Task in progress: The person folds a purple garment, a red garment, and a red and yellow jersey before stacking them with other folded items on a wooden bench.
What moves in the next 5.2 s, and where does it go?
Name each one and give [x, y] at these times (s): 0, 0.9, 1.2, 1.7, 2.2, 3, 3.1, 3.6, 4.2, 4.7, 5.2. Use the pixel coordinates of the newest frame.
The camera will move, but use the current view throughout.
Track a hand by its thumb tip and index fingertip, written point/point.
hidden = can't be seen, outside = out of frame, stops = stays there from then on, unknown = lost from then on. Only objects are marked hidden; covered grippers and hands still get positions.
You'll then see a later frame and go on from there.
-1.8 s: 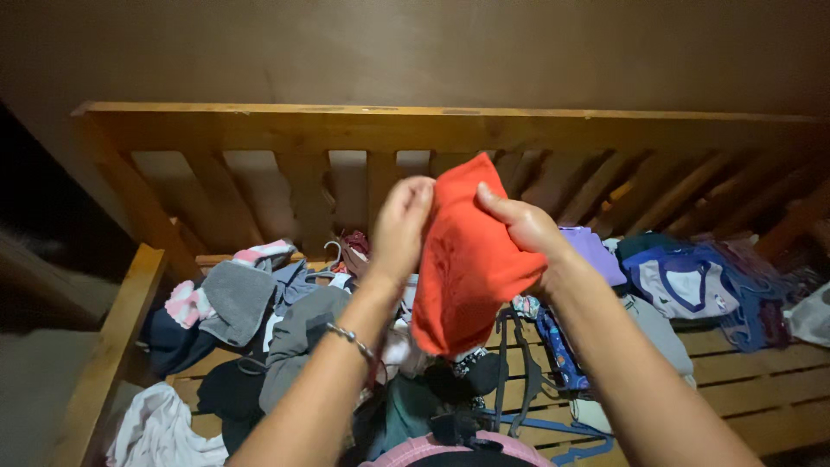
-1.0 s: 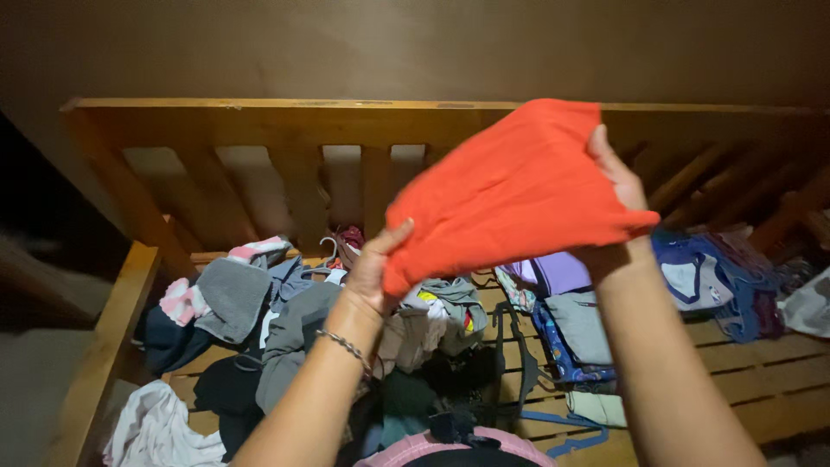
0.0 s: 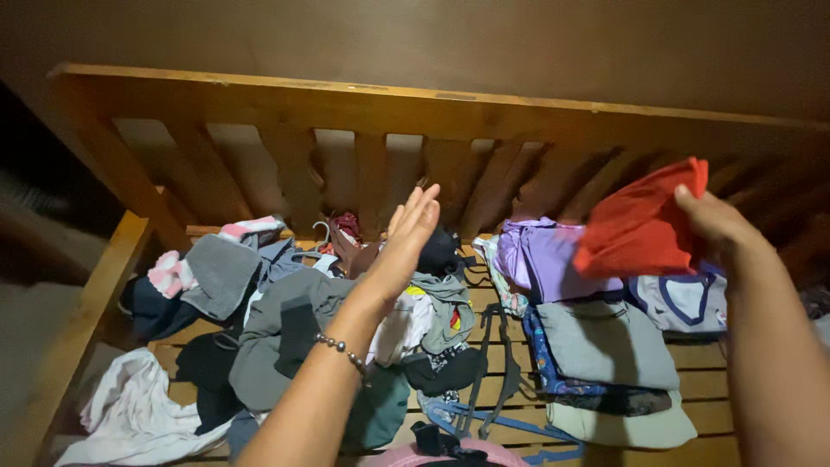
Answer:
orange-red top: [642, 227] [571, 279] stops
red and yellow jersey: [402, 326] [402, 326] [402, 326] [402, 326] [375, 288] [442, 262] [455, 263] [464, 259] [416, 295] [460, 276] [427, 257]
left hand: [430, 208]/[434, 188] [380, 235]/[385, 207] [318, 246]/[335, 220] [266, 250]/[297, 225] [332, 267]/[331, 229] [448, 209]/[459, 202] [450, 206]/[466, 191] [374, 144]/[398, 165] [417, 194]/[440, 210] [443, 186]/[465, 199] [468, 271]/[410, 203]
right hand: [673, 192]/[673, 198] [437, 292]/[440, 280] [394, 315]/[391, 314] [383, 332]/[378, 341] [417, 273]/[395, 268] [474, 220]/[473, 184] [499, 212]/[496, 181] [628, 168]/[602, 156] [452, 231]/[439, 238] [440, 257]/[434, 259] [472, 189]/[454, 181]

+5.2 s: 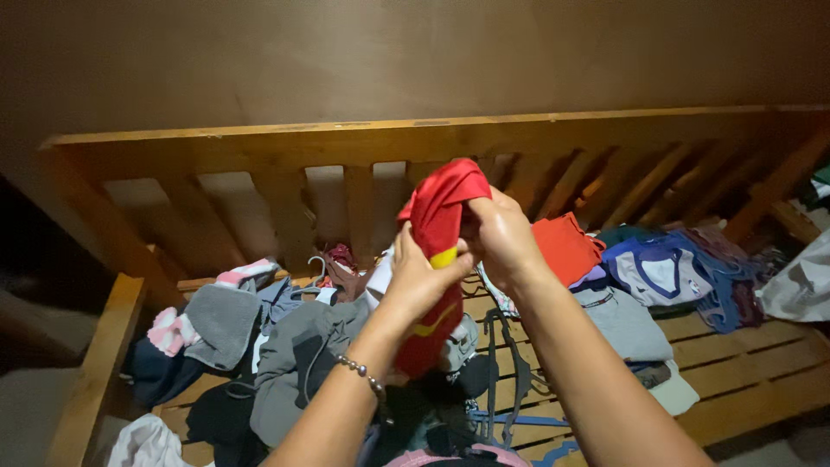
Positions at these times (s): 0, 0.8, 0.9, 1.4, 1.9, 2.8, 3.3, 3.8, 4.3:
red and yellow jersey: [438, 253] [432, 282] [436, 278] [455, 267] [474, 282] [460, 229] [449, 286] [434, 285] [430, 263]
left hand: [473, 261]/[413, 213] [403, 205]/[433, 198] [411, 202]/[447, 196] [421, 180]/[453, 174] [466, 225]/[479, 225] [355, 213]/[353, 197] [474, 248]/[461, 217] [425, 215]/[424, 197] [378, 179]/[387, 182]
right hand: [467, 190]/[450, 186] [474, 211]/[463, 197] [460, 231]/[439, 228] [425, 278]/[411, 268] [445, 253]/[435, 246] [616, 153]/[555, 143] [469, 200]/[443, 197] [452, 213]/[424, 203] [527, 179]/[513, 157]

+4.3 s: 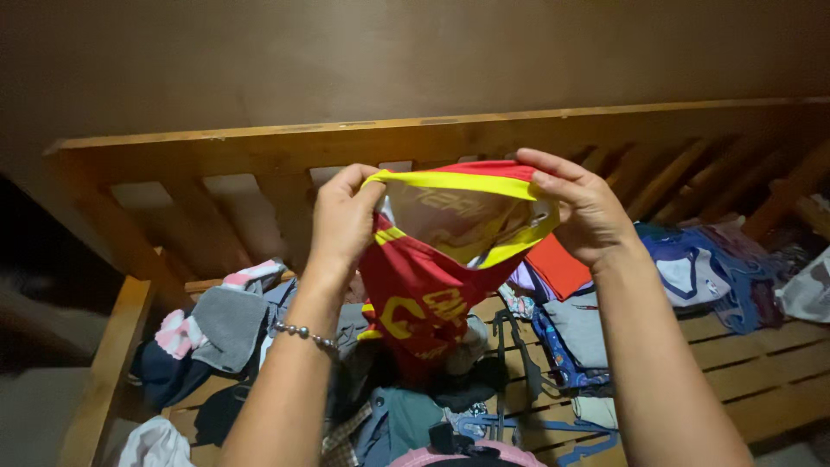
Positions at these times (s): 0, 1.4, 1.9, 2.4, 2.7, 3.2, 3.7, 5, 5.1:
red and yellow jersey: [434, 266] [443, 247] [447, 261] [429, 251] [455, 244] [468, 238] [465, 234] [429, 258] [425, 251]
left hand: [382, 182]/[391, 185] [370, 126]/[398, 123] [453, 179]/[481, 157] [372, 159]/[386, 135] [379, 150]/[389, 135] [384, 151]/[392, 134] [396, 165]/[399, 142] [386, 104]/[389, 97] [358, 94]/[374, 94]
right hand: [533, 180]/[518, 158] [509, 215]/[553, 156] [450, 252]/[436, 237] [545, 201]/[547, 210] [590, 184]/[594, 171] [620, 145]/[617, 119] [637, 126]/[633, 115] [454, 266]/[462, 260] [481, 245]/[488, 238]

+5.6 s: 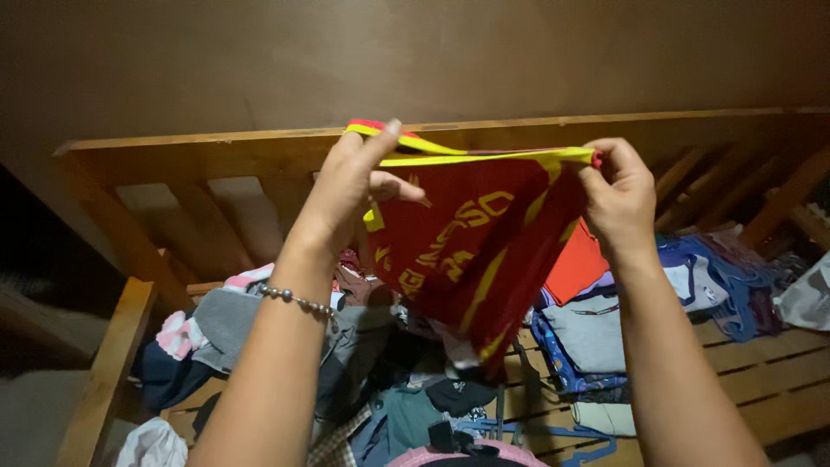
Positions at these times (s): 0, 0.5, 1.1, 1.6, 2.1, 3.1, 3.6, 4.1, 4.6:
red and yellow jersey: [473, 246] [448, 285] [463, 208] [485, 242] [492, 257] [493, 263] [493, 258] [491, 266] [482, 251]
left hand: [392, 129]/[397, 135] [369, 199]/[355, 174] [410, 291]/[420, 301] [332, 214]/[356, 211] [366, 266]/[378, 283] [313, 206]/[318, 209] [313, 178]/[312, 175] [358, 224]/[365, 224] [313, 173]/[329, 174]
right hand: [577, 165]/[579, 156] [526, 215]/[522, 219] [591, 72]/[540, 55] [644, 149]/[604, 132] [720, 149]/[681, 145] [739, 171]/[721, 183] [730, 174]/[713, 185] [632, 223]/[625, 197] [652, 187]/[649, 160]

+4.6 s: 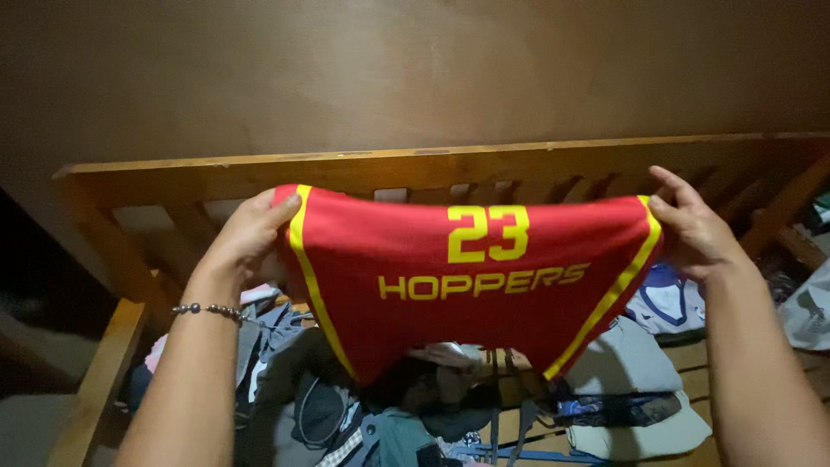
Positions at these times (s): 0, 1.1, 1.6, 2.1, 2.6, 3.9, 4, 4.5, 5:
red and yellow jersey: [469, 272] [462, 263] [456, 274] [472, 273] [472, 261] [495, 282] [488, 284] [480, 268] [445, 294]
left hand: [303, 197]/[320, 198] [297, 230]/[304, 211] [295, 207]/[300, 201] [302, 241]/[305, 222] [304, 211]/[308, 206] [344, 317]/[403, 311] [343, 331]/[407, 311] [407, 255]/[381, 226] [404, 203]/[355, 182]
right hand: [635, 210]/[632, 184] [647, 205]/[646, 175] [627, 220]/[622, 208] [670, 184]/[662, 174] [661, 201]/[663, 191] [636, 177]/[640, 175] [627, 178]/[631, 176] [594, 213]/[593, 210] [547, 285]/[543, 282]

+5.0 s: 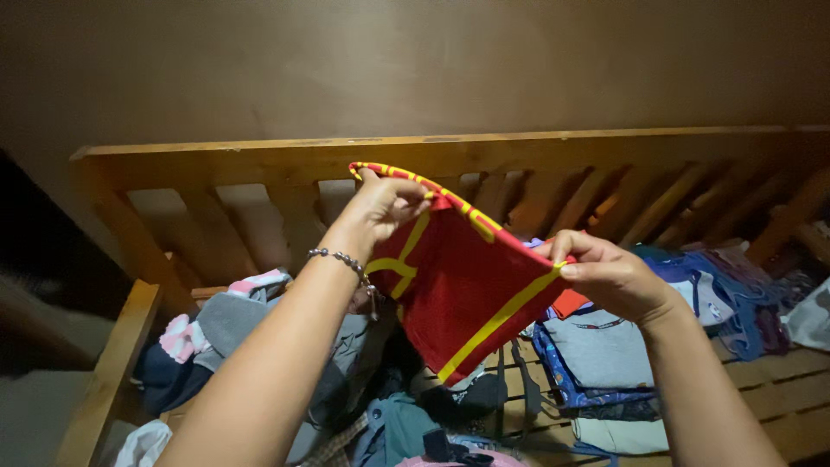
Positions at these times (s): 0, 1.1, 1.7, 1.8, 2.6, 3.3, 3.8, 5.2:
red and yellow jersey: [460, 279] [431, 259] [470, 291] [470, 293] [455, 321] [455, 282] [435, 296] [449, 269]
left hand: [421, 189]/[372, 167] [444, 197]/[363, 153] [381, 243]/[367, 227] [379, 248]/[365, 239] [432, 271]/[465, 255] [414, 251]/[426, 204] [449, 234]/[419, 181] [455, 208]/[452, 194]
right hand: [563, 270]/[560, 267] [442, 225]/[445, 212] [479, 229]/[477, 224] [480, 236]/[478, 229] [475, 258]/[482, 257] [508, 221]/[518, 219] [450, 236]/[449, 235] [485, 244]/[484, 236]

